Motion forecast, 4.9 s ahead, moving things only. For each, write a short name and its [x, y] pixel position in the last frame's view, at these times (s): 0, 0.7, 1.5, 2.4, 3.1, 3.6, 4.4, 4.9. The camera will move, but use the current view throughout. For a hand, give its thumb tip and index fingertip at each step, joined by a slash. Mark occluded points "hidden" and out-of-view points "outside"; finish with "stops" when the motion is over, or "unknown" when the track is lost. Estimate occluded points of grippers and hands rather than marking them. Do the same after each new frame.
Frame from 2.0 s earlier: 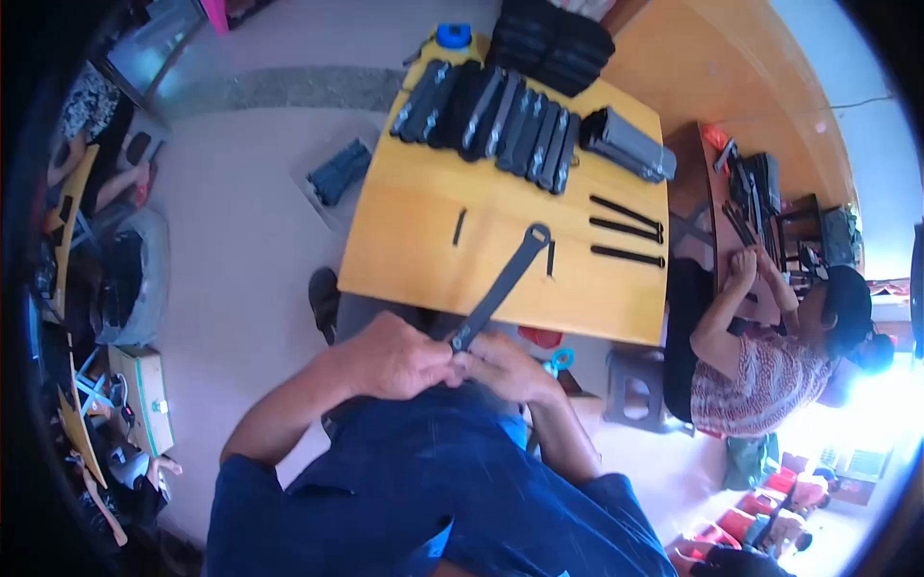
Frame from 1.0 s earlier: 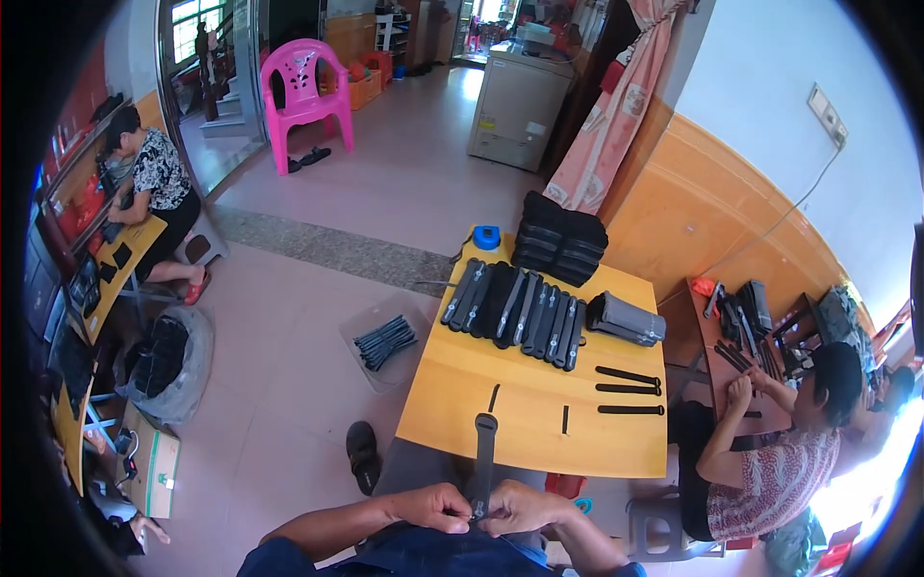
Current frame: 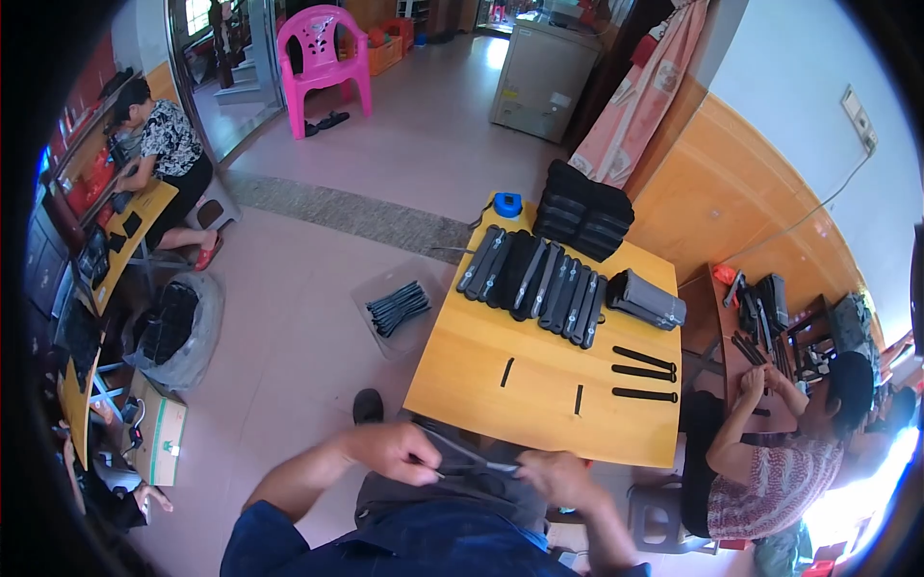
gray hook-and-loop strap with logo: [474, 454] [570, 416] [598, 417] [555, 404] [496, 422] [484, 417] stops
gray hook-and-loop strap with black back: [459, 473] [358, 364] [505, 325] [499, 318] stops
small black screwdriver: hidden hidden [462, 306] hidden hidden [458, 398] [480, 422] hidden
left hand: [435, 483]/[406, 467] [312, 357]/[310, 367] [466, 315]/[450, 318] [513, 455]/[499, 432] [472, 426]/[467, 423] [461, 408]/[451, 406] [473, 425]/[477, 411] [473, 425]/[476, 410]
right hand: [519, 478]/[526, 472] [585, 456]/[573, 466] [592, 464]/[574, 469] [514, 435]/[509, 431] [505, 436]/[507, 415] [495, 422]/[496, 414] stops

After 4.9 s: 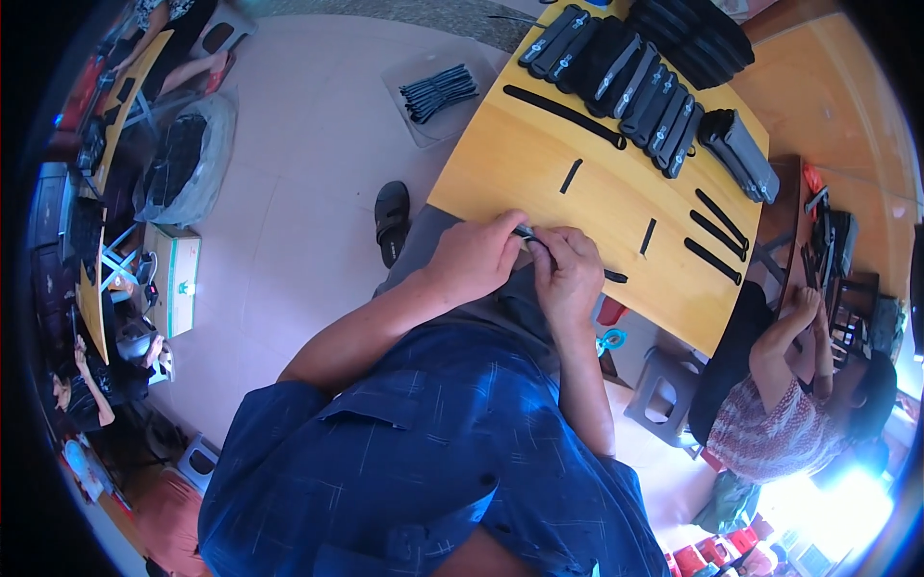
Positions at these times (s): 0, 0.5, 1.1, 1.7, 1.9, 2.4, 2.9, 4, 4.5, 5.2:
gray hook-and-loop strap with logo: [528, 235] [528, 234] [527, 234] [526, 230] [528, 231] [527, 230] [616, 271] [620, 281] [621, 265] [605, 250]
small black screwdriver: hidden hidden hidden hidden hidden hidden hidden [535, 265] [538, 286] [487, 303]
left hand: [513, 243]/[520, 224] [510, 234]/[515, 222] [507, 229]/[516, 222] [501, 225]/[509, 211] [499, 223]/[510, 214] [497, 222]/[505, 214] [538, 249]/[552, 240] [529, 275]/[551, 254] [533, 280]/[547, 274] [520, 313]/[508, 305]
right hand: [537, 245]/[541, 234] [537, 244]/[541, 236] [539, 244]/[541, 235] [538, 242]/[541, 236] [538, 242]/[541, 236] [537, 240]/[541, 235] [546, 263]/[538, 259] [555, 268]/[543, 270] [545, 282]/[537, 286] [533, 310]/[530, 306]

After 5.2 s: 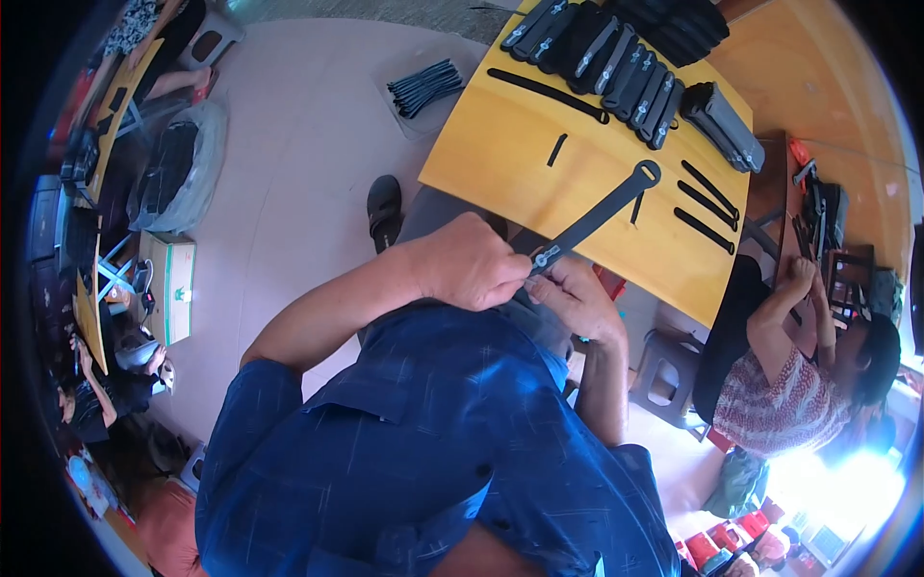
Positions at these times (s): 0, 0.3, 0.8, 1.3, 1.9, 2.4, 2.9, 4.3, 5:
gray hook-and-loop strap with logo: [595, 218] [544, 185] [501, 302] [578, 302] [711, 257] [657, 68] [644, 74] [652, 76] [652, 76]
gray hook-and-loop strap with black back: hidden hidden [474, 307] [410, 281] [244, 167] [307, 190] [319, 205] [618, 241] [569, 236]
small black screwdriver: [481, 275] [460, 284] [426, 297] [306, 261] [230, 223] hidden hidden [520, 70] [514, 69]
left hand: [514, 284]/[502, 276] [517, 277]/[494, 280] [417, 304]/[394, 290] [310, 271]/[285, 266] [232, 225]/[216, 231] [299, 208]/[293, 227] [310, 227]/[305, 247] [512, 69]/[520, 64] [525, 137]/[533, 127]
right hand: [528, 283]/[525, 279] [527, 267]/[514, 274] [574, 336]/[584, 331] [682, 336]/[678, 335] [738, 319]/[731, 334] [700, 125]/[702, 127] [678, 117]/[685, 125] [608, 269]/[594, 266] [569, 267]/[555, 265]

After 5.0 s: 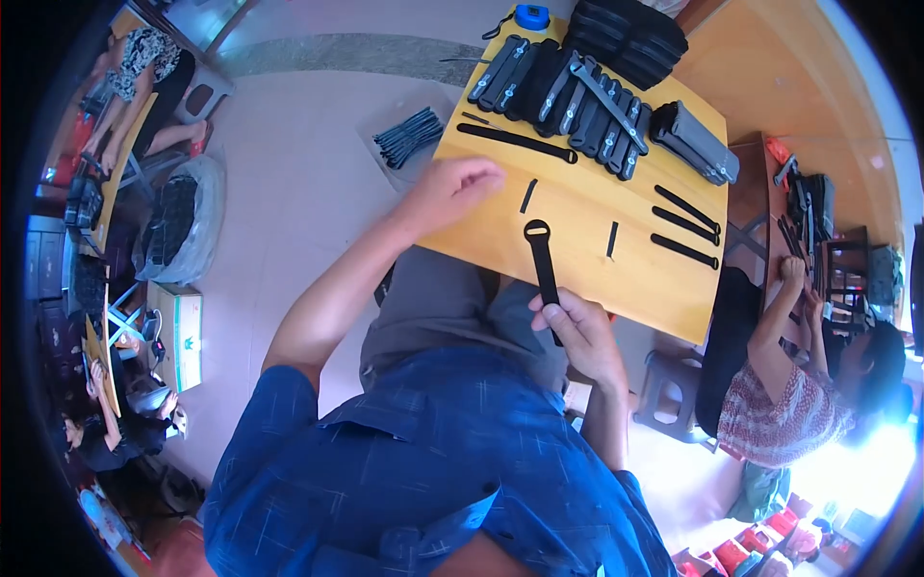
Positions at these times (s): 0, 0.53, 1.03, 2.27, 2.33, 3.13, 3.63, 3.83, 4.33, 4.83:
gray hook-and-loop strap with black back: [546, 277] [516, 317] [551, 297] [584, 181] [583, 182] [583, 178] [583, 179] [582, 177] [582, 177] [575, 191]
left hand: [496, 187]/[503, 176] [496, 255]/[499, 256] [496, 250]/[498, 252] [513, 175]/[505, 178] [515, 176]/[505, 180] [520, 180]/[507, 182] [518, 183]/[504, 186] [517, 184]/[503, 187] [518, 184]/[506, 185] [505, 177]/[498, 175]
right hand: [547, 307]/[536, 306] [555, 324]/[549, 323] [606, 311]/[599, 302] [625, 229]/[622, 238] [626, 230]/[622, 239] [629, 231]/[626, 244] [625, 234]/[624, 244] [623, 234]/[623, 243] [623, 234]/[625, 243] [624, 230]/[638, 226]

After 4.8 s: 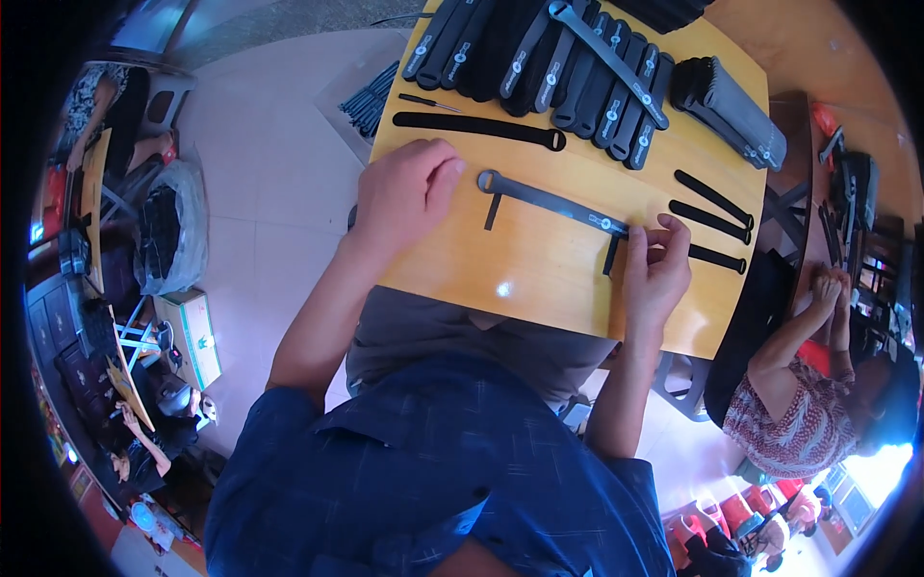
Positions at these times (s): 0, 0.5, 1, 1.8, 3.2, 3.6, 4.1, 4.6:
gray hook-and-loop strap with black back: [481, 125] [481, 125] [481, 125] [481, 125] [443, 163] [385, 194] [481, 290] [496, 312]
left hand: [465, 176]/[458, 173] [509, 248]/[514, 177] unknown
right hand: [631, 229]/[649, 222] [523, 247]/[554, 193] unknown

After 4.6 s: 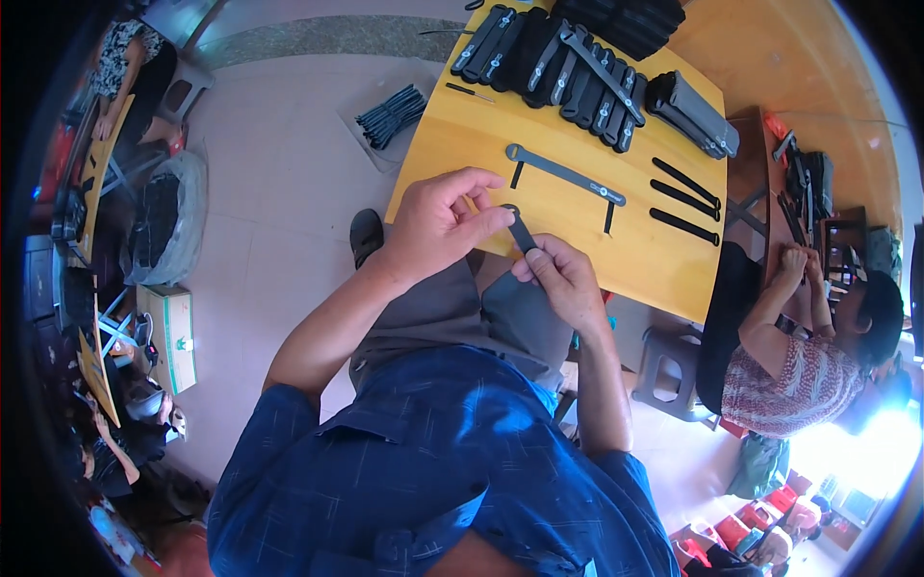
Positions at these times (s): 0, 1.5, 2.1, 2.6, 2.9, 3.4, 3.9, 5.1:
gray hook-and-loop strap with black back: [525, 242] [561, 186] stops
left hand: [502, 213]/[500, 195] [498, 160]/[488, 167] [499, 162]/[489, 169] [497, 163]/[488, 168] [498, 162]/[486, 167] [502, 162]/[491, 169] stops
right hand: [534, 249]/[519, 250] [622, 213]/[618, 224] [622, 215]/[619, 225] [620, 214]/[617, 225] [619, 214]/[617, 226] [620, 215]/[618, 225] [617, 217]/[616, 227] [616, 206]/[617, 220]

